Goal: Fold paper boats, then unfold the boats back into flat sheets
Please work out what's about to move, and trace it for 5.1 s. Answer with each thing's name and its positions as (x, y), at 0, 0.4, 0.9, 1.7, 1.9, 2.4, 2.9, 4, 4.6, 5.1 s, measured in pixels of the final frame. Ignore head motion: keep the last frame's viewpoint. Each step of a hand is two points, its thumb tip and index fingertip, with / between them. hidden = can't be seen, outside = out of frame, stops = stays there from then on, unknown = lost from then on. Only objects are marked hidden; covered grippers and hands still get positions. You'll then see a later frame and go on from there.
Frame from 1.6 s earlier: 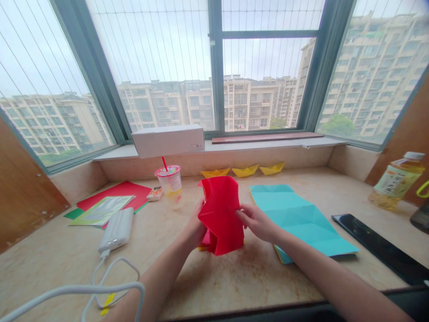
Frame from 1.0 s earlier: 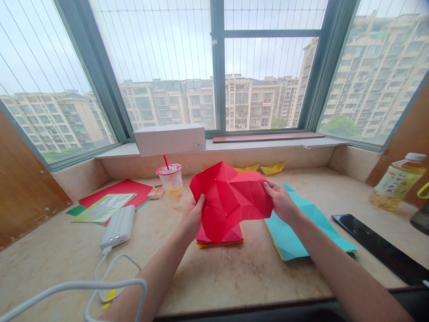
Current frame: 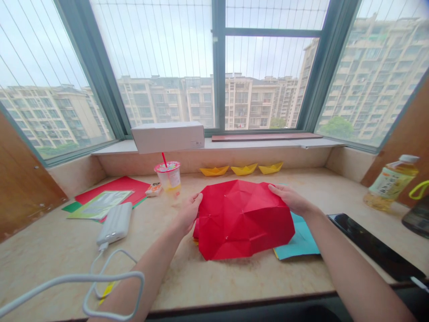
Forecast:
creased red paper sheet: (244, 217) (243, 217) (245, 215) (232, 184) (230, 182) (230, 180) (228, 176) (249, 188) (305, 212) (286, 218)
left hand: (206, 195)/(209, 195) (205, 192)/(203, 188) (205, 192)/(203, 186) (206, 193)/(204, 188) (204, 192)/(202, 187) (198, 191)/(196, 187) (196, 191)/(195, 188) (236, 214)/(228, 208) (299, 242)/(296, 234) (285, 212)/(283, 212)
right hand: (267, 188)/(259, 187) (268, 184)/(262, 184) (272, 179)/(266, 179) (268, 185)/(259, 182) (261, 203)/(251, 193) (265, 187)/(260, 186) (266, 184)/(264, 184) (286, 170)/(284, 168) unknown

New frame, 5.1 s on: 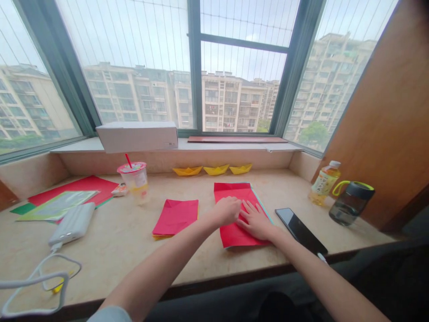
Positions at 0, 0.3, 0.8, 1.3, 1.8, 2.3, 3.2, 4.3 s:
left hand: (240, 210)/(240, 210) (238, 197)/(237, 190) (237, 194)/(236, 188) (237, 194)/(236, 188) (237, 194)/(236, 188) (238, 194)/(237, 188) (240, 201)/(241, 194) (195, 210)/(195, 212)
right hand: (236, 222)/(235, 208) (239, 217)/(237, 209) (235, 226)/(237, 207) (233, 235)/(230, 213) (233, 232)/(232, 212) (236, 223)/(239, 208) (238, 219)/(244, 207) (234, 174)/(234, 169)

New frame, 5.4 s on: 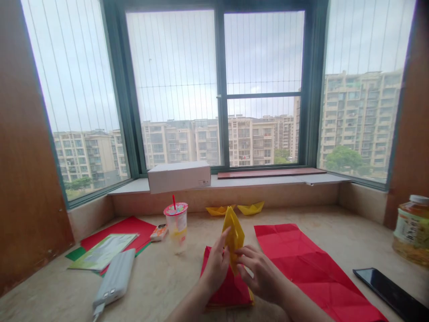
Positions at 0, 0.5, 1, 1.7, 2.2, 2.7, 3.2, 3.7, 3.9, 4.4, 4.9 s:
yellow origami paper boat: (233, 236) (237, 241) (230, 245) (233, 248) (232, 253) (237, 251) (240, 254) (240, 252) (242, 251) (241, 241) (245, 250)
left hand: (230, 246)/(232, 229) (231, 248)/(231, 234) (228, 247)/(227, 240) (232, 260)/(232, 240) (229, 255)/(231, 250) (229, 255)/(235, 246) (227, 254)/(237, 250) (230, 251)/(233, 245) (232, 251)/(237, 241) (231, 248)/(234, 233) (231, 248)/(232, 231)
right hand: (241, 265)/(235, 267) (248, 247)/(244, 236) (241, 254)/(236, 247) (245, 258)/(237, 245) (245, 261)/(237, 247) (250, 254)/(243, 243) (255, 246)/(247, 238) (256, 248)/(246, 237) (259, 244)/(249, 232) (259, 239)/(257, 236) (252, 253)/(248, 250)

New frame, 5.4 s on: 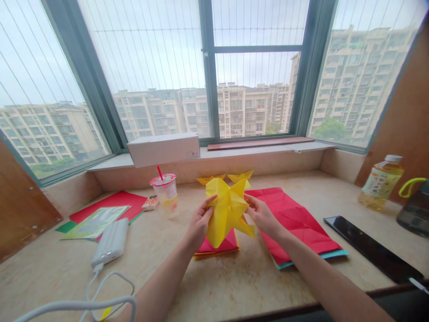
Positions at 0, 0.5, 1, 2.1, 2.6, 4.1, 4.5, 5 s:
yellow origami paper boat: (227, 209) (232, 206) (237, 202) (248, 224) (245, 222) (230, 197) (229, 192) (245, 187)
left hand: (217, 208)/(216, 197) (214, 207)/(215, 197) (204, 200)/(201, 191) (207, 202)/(207, 200) (203, 199)/(197, 194) (204, 202)/(203, 202) (203, 201)/(199, 199) (197, 202)/(209, 203)
right hand: (240, 207)/(238, 199) (252, 197)/(249, 194) (269, 190)/(267, 185) (271, 188)/(267, 185) (272, 187)/(268, 182) (264, 194)/(259, 196) (263, 193)/(260, 192) (275, 186)/(276, 178)

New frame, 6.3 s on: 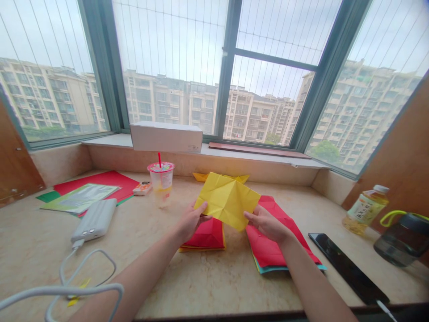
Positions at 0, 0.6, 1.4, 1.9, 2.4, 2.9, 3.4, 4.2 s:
yellow origami paper boat: (227, 199) (266, 224) (284, 228) (277, 229) (273, 228) stops
yellow origami paper boat: (238, 178) (238, 178) (238, 178) (238, 178) (238, 178) (238, 178) (238, 178) (219, 184)
left hand: (209, 204)/(209, 199) (216, 209)/(219, 206) (272, 233)/(265, 218) (272, 239)/(264, 220) (283, 252)/(270, 229) (285, 253)/(270, 230) (227, 213)/(220, 219) (213, 206)/(211, 193)
right hand: (246, 214)/(238, 203) (287, 221)/(289, 203) (298, 239)/(293, 237) (266, 215)/(265, 206) (259, 212)/(259, 203) (252, 210)/(250, 201) (246, 195)/(243, 191) (218, 196)/(217, 198)

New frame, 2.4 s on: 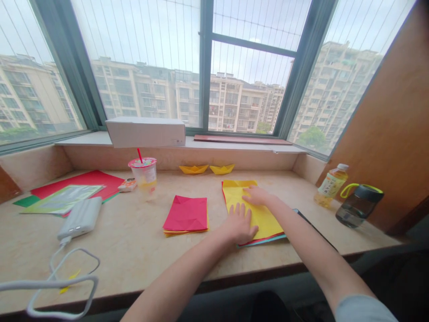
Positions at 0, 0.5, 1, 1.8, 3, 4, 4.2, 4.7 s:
yellow origami paper boat: (222, 169) (222, 169) (222, 169) (202, 176) (198, 196) (205, 198) (206, 199) (203, 193)
left hand: (259, 228)/(250, 212) (261, 229)/(250, 212) (209, 201)/(203, 207) (196, 196)/(194, 184) (191, 191)/(194, 205) (202, 204)/(204, 199) (201, 203)/(203, 198) (187, 187)/(191, 193)
right hand: (242, 197)/(243, 190) (236, 197)/(235, 189) (230, 184)/(228, 180) (201, 186)/(201, 189) (197, 205)/(203, 195) (199, 204)/(203, 202) (201, 203)/(201, 205) (215, 192)/(210, 197)

